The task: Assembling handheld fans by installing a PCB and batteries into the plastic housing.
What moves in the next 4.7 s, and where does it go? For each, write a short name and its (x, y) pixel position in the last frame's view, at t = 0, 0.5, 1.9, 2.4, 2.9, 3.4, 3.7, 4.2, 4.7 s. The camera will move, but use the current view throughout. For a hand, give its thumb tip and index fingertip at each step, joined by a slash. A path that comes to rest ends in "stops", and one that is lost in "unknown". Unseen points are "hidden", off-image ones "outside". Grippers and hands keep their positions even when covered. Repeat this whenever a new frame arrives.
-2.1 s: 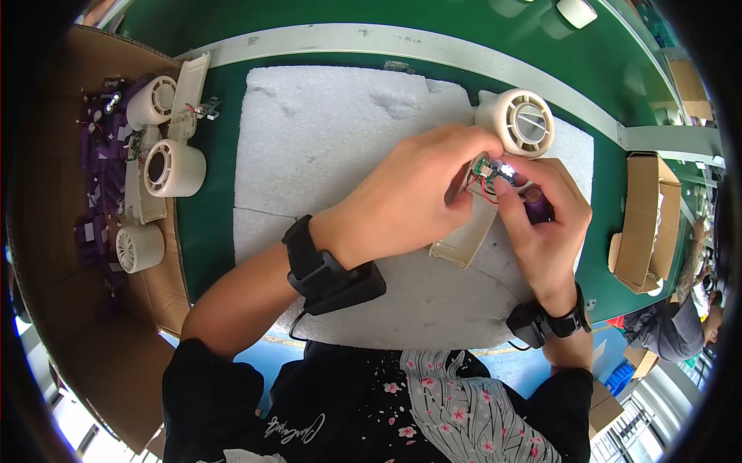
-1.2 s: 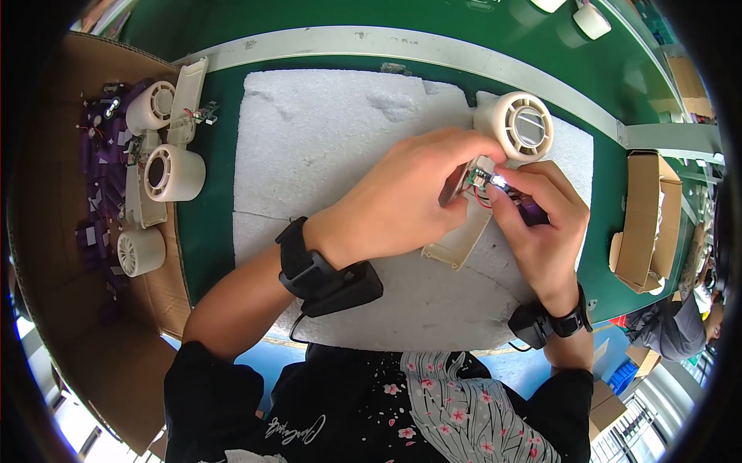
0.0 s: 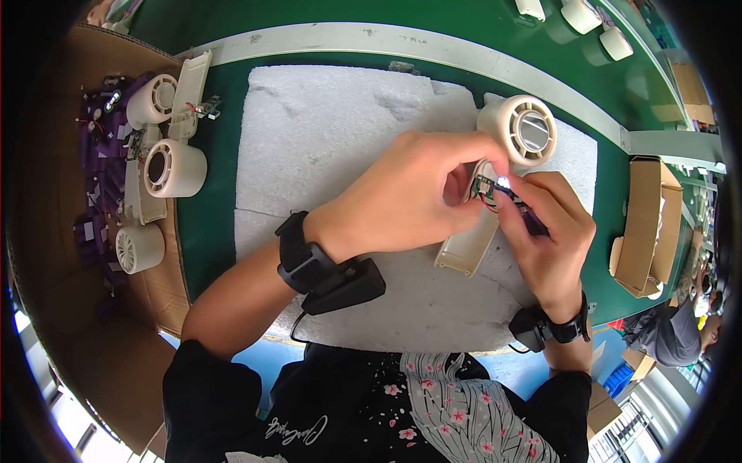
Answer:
cream handheld fan housing: (492, 179) (492, 184) (479, 145) (478, 143) (482, 143) (479, 143) (474, 141) stops
purple battery pack: (533, 220) (531, 214) (522, 186) (520, 186) (522, 187) (518, 190) stops
small green circuit board: (487, 185) (495, 194) (476, 157) (477, 157) (479, 157) (477, 161) (471, 159) stops
left hand: (471, 203)/(498, 175) (473, 196)/(508, 189) (459, 169)/(491, 150) (455, 169)/(492, 153) (459, 167)/(493, 151) (452, 172)/(491, 157) (448, 171)/(486, 155) stops
right hand: (500, 198)/(509, 177) (494, 210)/(513, 194) (540, 170)/(547, 154) (537, 207)/(541, 193) (539, 206)/(539, 194) (536, 209)/(540, 199) (534, 211)/(537, 207) (530, 217)/(537, 215) (531, 215)/(539, 213)

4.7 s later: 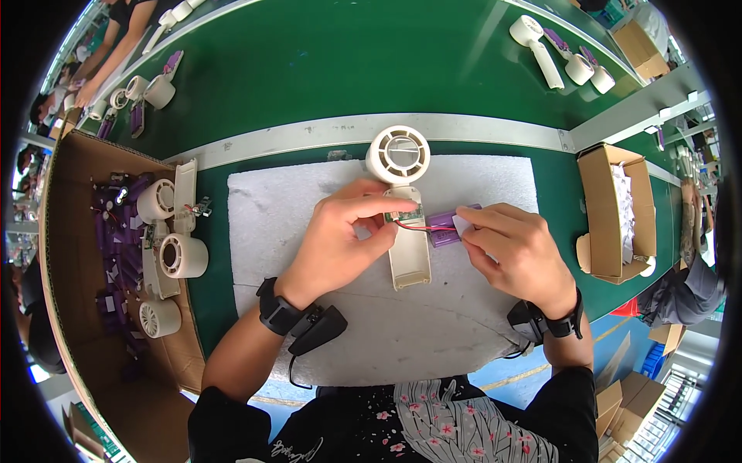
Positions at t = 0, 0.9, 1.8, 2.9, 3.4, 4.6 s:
purple battery pack: (452, 227) (453, 225) (456, 223) (464, 259) (459, 270) (421, 259)
white adhesive backing paper: (463, 225) (466, 219) hidden (526, 146) stops
right hand: (476, 245)/(480, 241) (482, 233)/(484, 229) (615, 150)/(606, 143) (460, 267)/(452, 239) (476, 308)/(427, 224) (431, 291)/(413, 233)

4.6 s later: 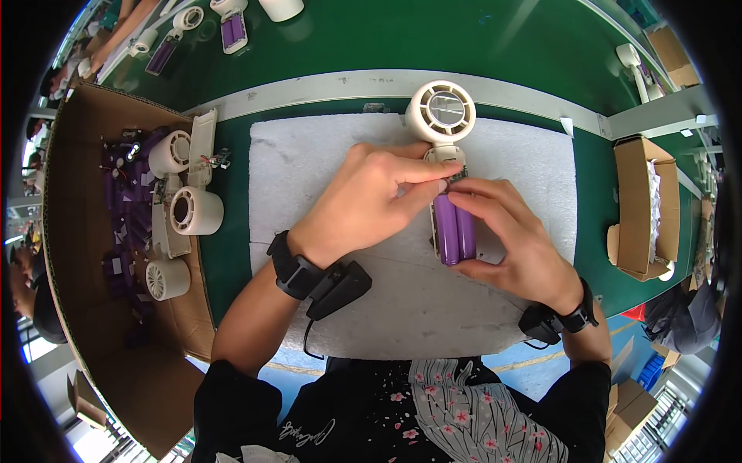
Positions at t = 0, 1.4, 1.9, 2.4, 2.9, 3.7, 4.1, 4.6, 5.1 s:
cream handheld fan housing: (446, 164) (453, 163) (454, 164) (465, 160) (514, 34) stops
purple battery pack: (454, 228) (459, 219) (458, 217) (464, 219) (519, 59) stops
cream handheld fan housing: (199, 178) (199, 178) (199, 178) (199, 178) (199, 178) (199, 178) (202, 177) (208, 167) (195, 157)
left hand: (429, 183)/(454, 163) (443, 207)/(462, 167) (449, 213)/(461, 167) (447, 215)/(462, 169) (455, 173)/(456, 118) (253, 168)/(230, 131) (219, 215)/(195, 191) (217, 199)/(197, 175) (191, 182)/(179, 161)
right hand: (462, 263)/(453, 199) (468, 257)/(469, 224) (461, 255)/(456, 188) (467, 250)/(456, 195) (514, 149)/(536, 100) (501, 161)/(509, 131) (495, 163)/(502, 137) (498, 159)/(504, 135) (501, 162)/(505, 137)

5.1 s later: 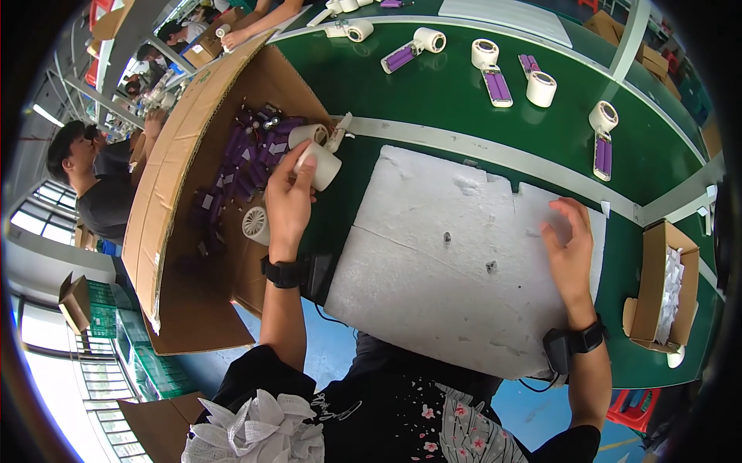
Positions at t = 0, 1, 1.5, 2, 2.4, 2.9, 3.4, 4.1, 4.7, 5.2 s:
cream handheld fan housing: (327, 150) (358, 150) (516, 216) (525, 220) (519, 244) (520, 244) (510, 247) (505, 243) (512, 237) (532, 225)
cream handheld fan housing: (351, 30) (351, 30) (351, 30) (351, 30) (351, 30) (351, 30) (351, 30) (439, 28) (527, 91) (477, 238)
left hand: (320, 166)/(314, 148) (357, 197)/(355, 159) (476, 193)/(510, 201) (511, 198)/(518, 163) (519, 199)/(524, 189) (510, 187)/(516, 178) (420, 61)/(414, 41) (416, 35)/(418, 17) (453, 14)/(456, 28) (495, 169)/(470, 189)
right hand: (548, 227)/(554, 208) (547, 226)/(552, 207) (543, 236)/(539, 207) (527, 262)/(527, 252) (523, 262)/(539, 274) (523, 252)/(533, 268) (509, 257)/(525, 272) (492, 257)/(508, 271) (508, 249)/(518, 238) (545, 233)/(539, 213)

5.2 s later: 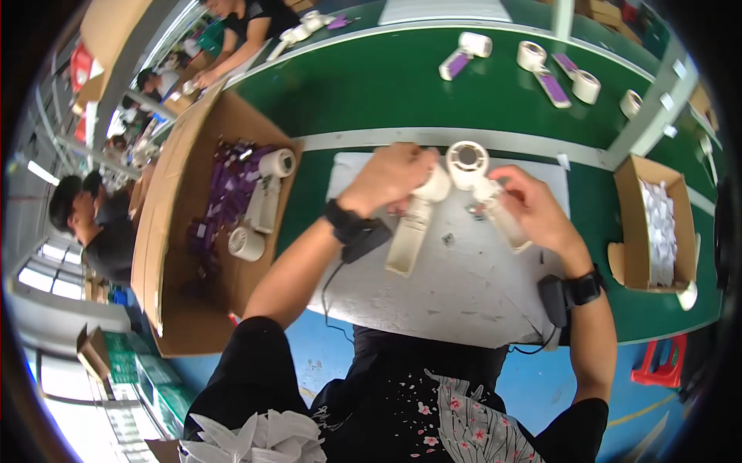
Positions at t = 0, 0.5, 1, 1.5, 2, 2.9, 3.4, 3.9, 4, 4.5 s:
cream handheld fan housing: (487, 193) (604, 153) (616, 182) (606, 179) (610, 157) (600, 181) stops
cream handheld fan housing: (420, 211) (429, 214) (429, 214) (429, 214) (429, 214) (429, 214) (433, 214) (475, 208) stops
small green circuit board: hidden (414, 217) (414, 217) (414, 217) (414, 217) (414, 217) (414, 217) (414, 217) (414, 217) (466, 223)
purple battery pack: hidden hidden hidden hidden (200, 249) (411, 207) (497, 200) (521, 221) (522, 228) (504, 229)
left hand: (436, 150)/(422, 174) (324, 169)/(309, 157) (223, 241)/(204, 236) (216, 256)/(207, 242) (200, 256)/(189, 240) (385, 232)/(385, 211) (427, 235)/(433, 191) (464, 228)/(479, 182) (459, 232)/(477, 185) (450, 223)/(468, 213)
right hand: (505, 200)/(495, 182) (622, 161)/(620, 148) (628, 167)/(631, 162) (591, 154)/(592, 152) (579, 154)/(581, 151) (488, 208)/(464, 217) (497, 196)/(494, 186) (505, 194)/(503, 190) (497, 211)/(498, 204) (481, 231)/(474, 207)

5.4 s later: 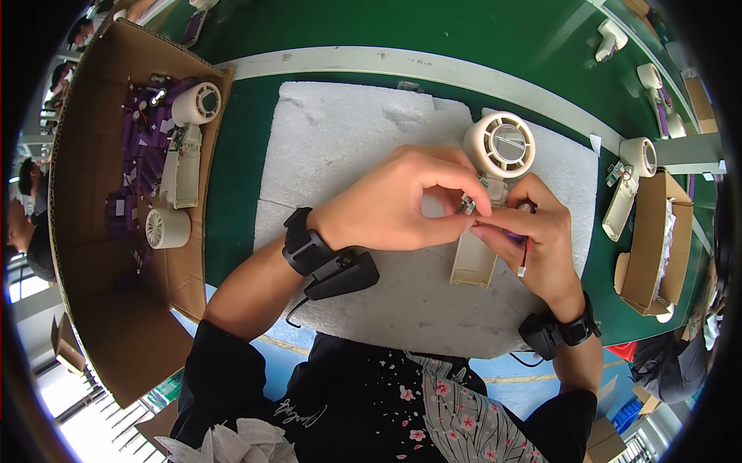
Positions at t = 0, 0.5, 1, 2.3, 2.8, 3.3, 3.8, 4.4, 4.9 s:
cream handheld fan housing: (489, 192) (484, 202) (485, 201) (480, 199) stops
small green circuit board: (468, 205) (468, 221) (477, 220) (472, 224) (470, 226) (473, 216) (476, 211) stops
purple battery pack: (518, 228) (516, 233) (515, 239) (504, 245) (504, 246) (510, 239) (517, 235) (519, 233) (520, 223)
left hand: (459, 227)/(485, 222) (457, 240)/(481, 233) (465, 235)/(495, 207) (460, 231)/(484, 204) (459, 232)/(481, 204) (458, 226)/(479, 200) (460, 225)/(481, 198) (463, 226)/(483, 196) (463, 221)/(492, 210)
right hand: (476, 234)/(477, 214) (465, 243)/(469, 226) (480, 236)/(489, 218) (477, 233)/(478, 218) (478, 242)/(478, 221) (480, 231)/(488, 213) (483, 222)/(494, 202) (488, 221)/(497, 201) (488, 216)/(497, 198)

